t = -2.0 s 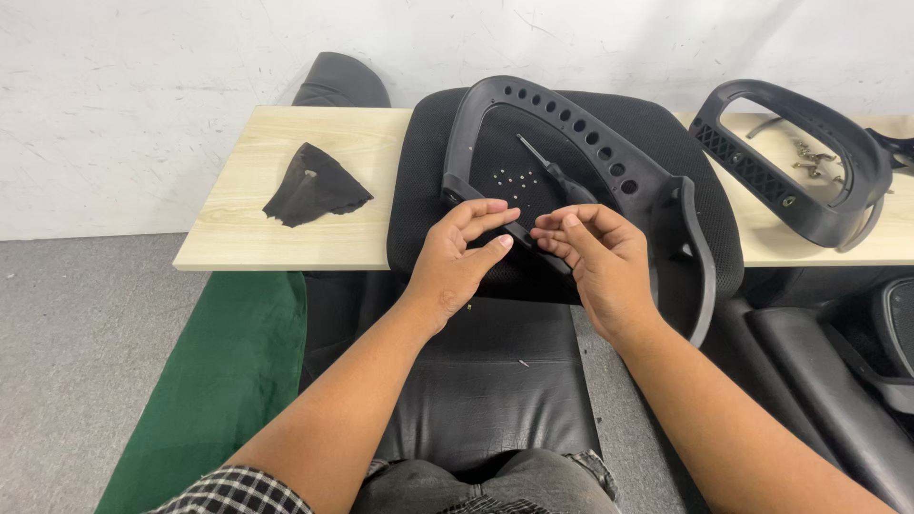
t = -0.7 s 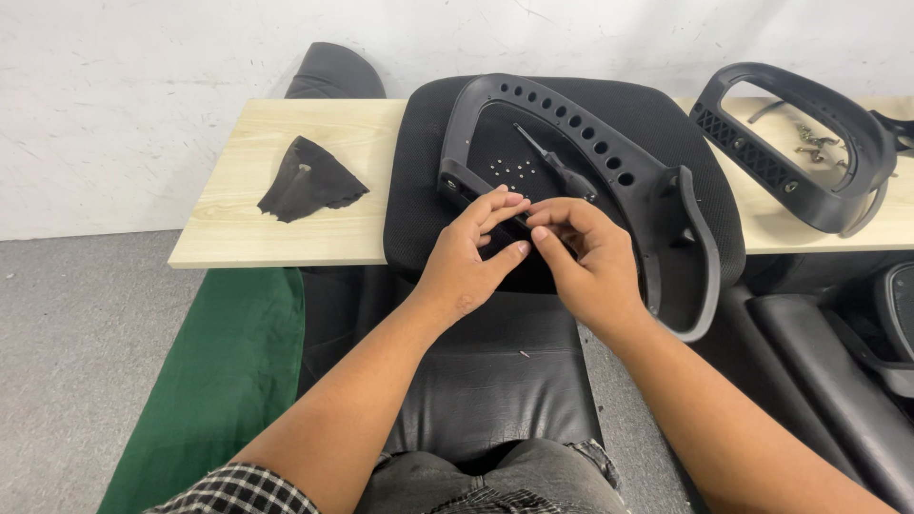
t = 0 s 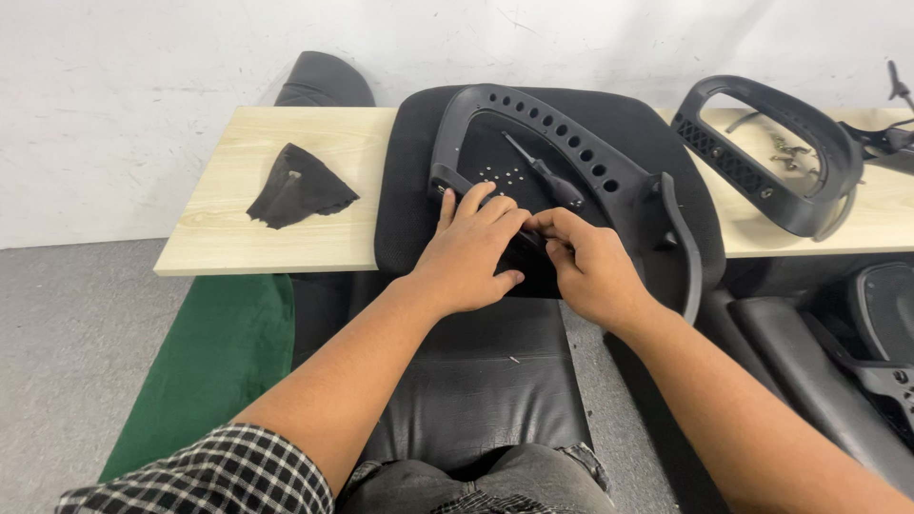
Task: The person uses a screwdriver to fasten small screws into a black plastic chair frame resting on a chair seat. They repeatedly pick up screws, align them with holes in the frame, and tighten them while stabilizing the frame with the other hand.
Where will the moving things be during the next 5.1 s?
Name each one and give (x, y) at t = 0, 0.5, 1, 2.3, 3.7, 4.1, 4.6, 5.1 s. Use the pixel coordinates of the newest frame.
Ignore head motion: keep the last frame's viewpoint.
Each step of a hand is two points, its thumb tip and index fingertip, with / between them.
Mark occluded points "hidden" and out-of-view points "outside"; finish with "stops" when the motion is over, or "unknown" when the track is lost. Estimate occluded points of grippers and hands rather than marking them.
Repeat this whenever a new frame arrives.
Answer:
black plastic chair frame with a row of round holes: (594, 163) (581, 156) (591, 142) (597, 205) (586, 173) stops
black-handled screwdriver: (544, 171) (544, 171) (530, 148) (491, 94) (462, 89) (463, 87) (473, 97) (467, 93)
left hand: (518, 281)/(528, 217) (525, 256)/(502, 211) (484, 163)/(454, 132) (457, 173)/(450, 160) stops
right hand: (551, 241)/(532, 224) (568, 222)/(568, 202) (551, 209)/(543, 173) (501, 101)/(515, 98) (457, 78)/(482, 83) (484, 100)/(482, 107) (483, 96)/(494, 98) (469, 81)/(485, 92)

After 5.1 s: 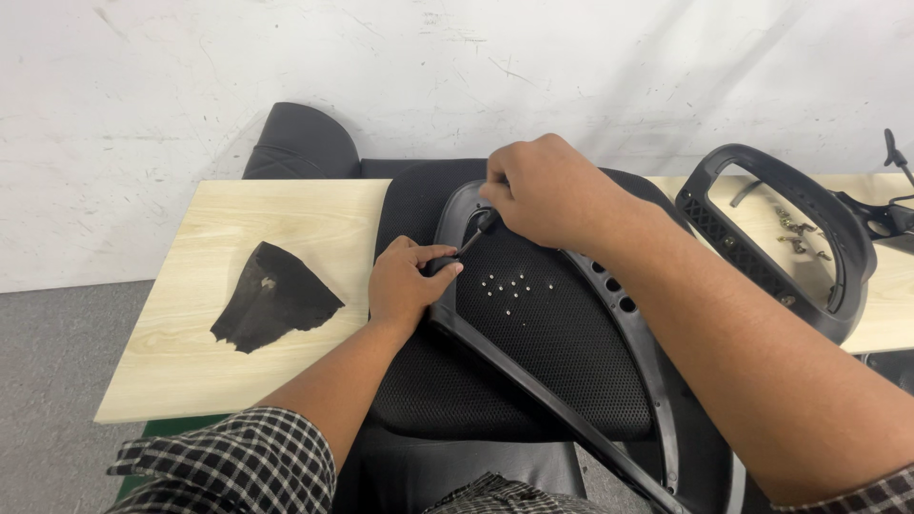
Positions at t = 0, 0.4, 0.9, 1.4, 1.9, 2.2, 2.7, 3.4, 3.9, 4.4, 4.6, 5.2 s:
left hand: (460, 269)/(452, 251) (460, 268)/(452, 249) (462, 270)/(453, 251) (464, 269)/(451, 250) (463, 272)/(455, 253) (463, 273)/(455, 255) (475, 283)/(451, 256) (470, 276)/(450, 256) stops
right hand: (486, 194)/(503, 201) (488, 175)/(502, 189) (476, 219)/(476, 189) (500, 237)/(483, 196) (497, 201)/(507, 183) (491, 209)/(506, 183) (499, 210)/(494, 204) (503, 190)/(504, 187) (489, 192)/(509, 189) (481, 193)/(504, 194) (484, 206)/(486, 192) (490, 199)/(481, 171)

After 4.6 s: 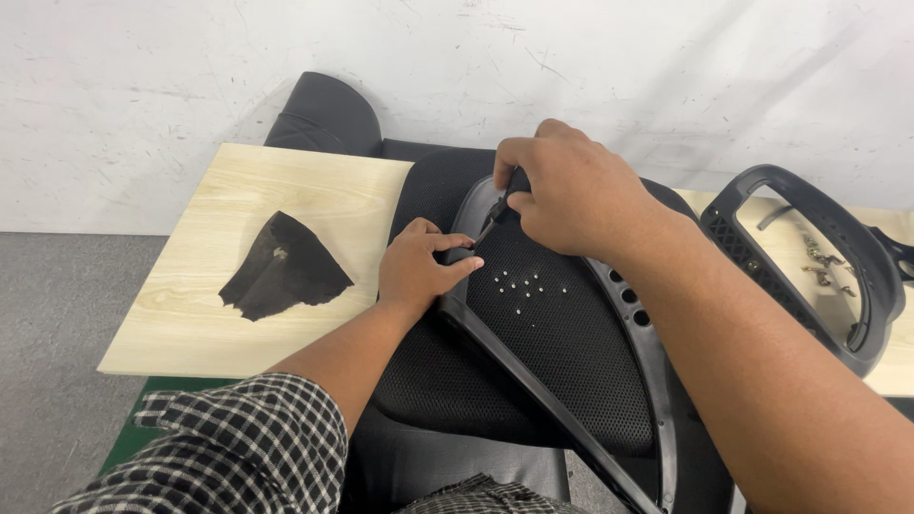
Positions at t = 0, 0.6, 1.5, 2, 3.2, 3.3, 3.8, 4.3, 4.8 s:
black plastic chair frame with a row of round holes: (621, 287) (617, 297) (618, 287) (621, 293) (635, 271) (636, 271) (621, 281) stops
right hand: (509, 195)/(512, 182) (516, 188)/(509, 159) (511, 166)/(524, 152) (515, 158)/(519, 125) (537, 156)/(536, 117) (538, 153)/(530, 119) (517, 190)/(532, 178) (523, 205)/(509, 179) (507, 192)/(503, 171)

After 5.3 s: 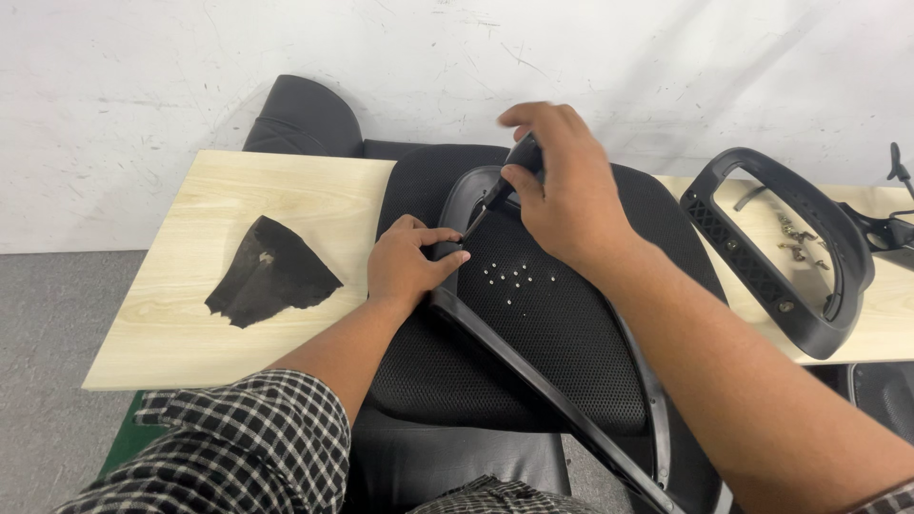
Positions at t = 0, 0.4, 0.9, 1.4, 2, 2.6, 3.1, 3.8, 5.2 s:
black plastic chair frame with a row of round holes: (607, 297) (630, 265) (606, 286) (603, 286) (596, 266) (598, 287) (607, 311) (610, 315) (615, 303)
black-handled screwdriver: (497, 196) (498, 202) (499, 202) (491, 204) (487, 201) (490, 211) (485, 222) (482, 218) (504, 212)
left hand: (467, 260)/(456, 240) (468, 261)/(458, 238) (475, 265)/(429, 225) (450, 252)/(423, 222) (451, 249)/(426, 209) (452, 260)/(437, 251) (445, 278)/(435, 284) (436, 277)/(440, 279) (440, 208)/(447, 250)
right hand: (505, 167)/(506, 117) (509, 150)/(520, 126) (514, 156)/(524, 159) (497, 177)/(522, 180) (494, 174)/(507, 158) (498, 183)/(519, 171) (499, 193)/(519, 183) (494, 189)/(494, 189) (529, 210)/(524, 190)

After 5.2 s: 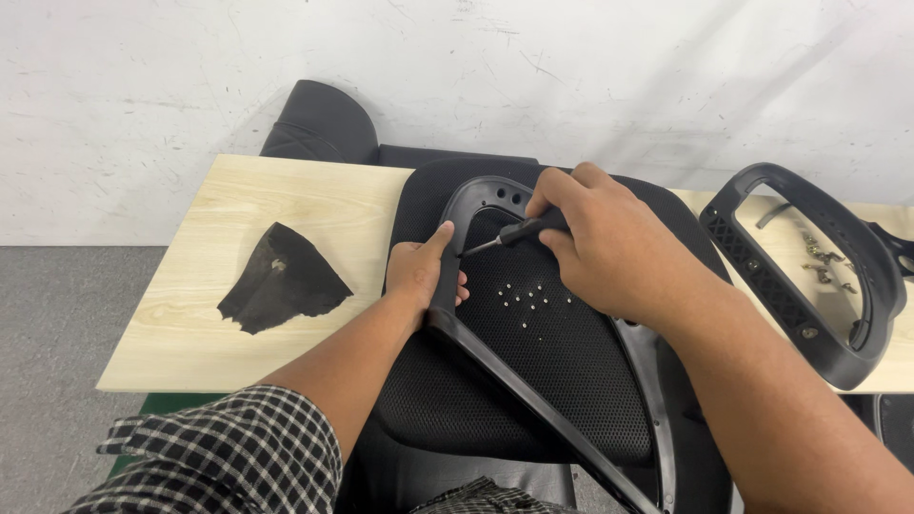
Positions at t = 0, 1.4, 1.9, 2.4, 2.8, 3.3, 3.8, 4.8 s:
black plastic chair frame with a row of round holes: (626, 326) (614, 305) (619, 332) (608, 289) (609, 291) (609, 288) (608, 288) (619, 328)
black-handled screwdriver: (513, 233) (508, 223) (503, 222) (504, 229) (503, 224) stops
left hand: (450, 221)/(455, 263) (455, 223)/(455, 268) (463, 223)/(457, 265) (455, 221)/(454, 263) (463, 230)/(454, 265) stops
right hand: (538, 232)/(534, 211) (527, 204)/(527, 193) (512, 171)/(548, 133) (534, 209)/(555, 218) (520, 201)/(521, 183) (531, 197)/(510, 184) (521, 204)/(512, 188) (521, 197)/(539, 166)

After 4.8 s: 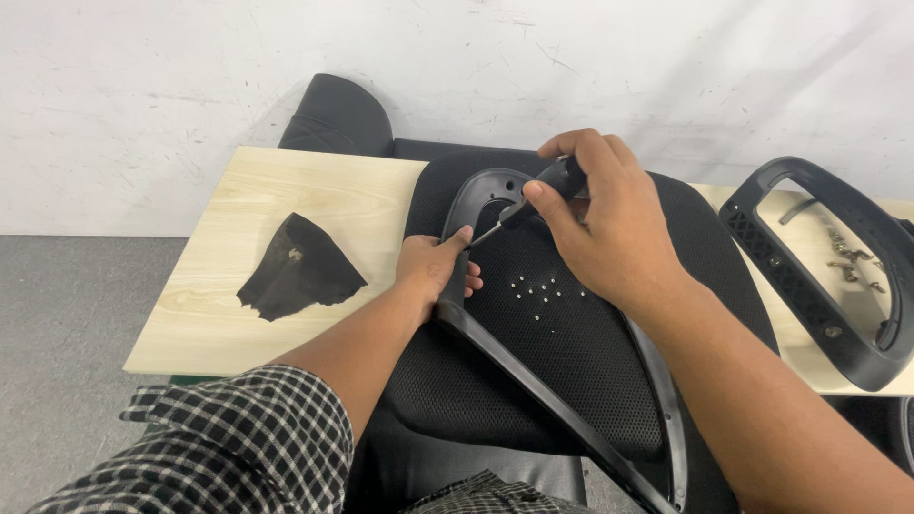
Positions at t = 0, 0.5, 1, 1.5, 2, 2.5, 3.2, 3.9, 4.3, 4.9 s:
black plastic chair frame with a row of round holes: (633, 324) (634, 332) (631, 317) (622, 286) (595, 242) (609, 258) stops
black-handled screwdriver: (516, 213) (514, 208) (511, 216) (522, 217) (590, 264) (604, 275) (582, 280) stops
left hand: (468, 228)/(469, 259) (468, 227)/(467, 257) (468, 229)/(467, 260) (468, 229)/(467, 259) (462, 213)/(464, 259) (459, 208)/(464, 258) (459, 241)/(445, 218) (457, 255)/(461, 251) (468, 265)/(460, 253) (460, 257)/(466, 255)
right hand: (533, 189)/(552, 158) (550, 185)/(544, 140) (541, 213)/(539, 171) (545, 195)/(546, 179) (652, 264)/(633, 265) (665, 274)/(647, 278) (626, 300)/(621, 290) (624, 303)/(618, 290) stops

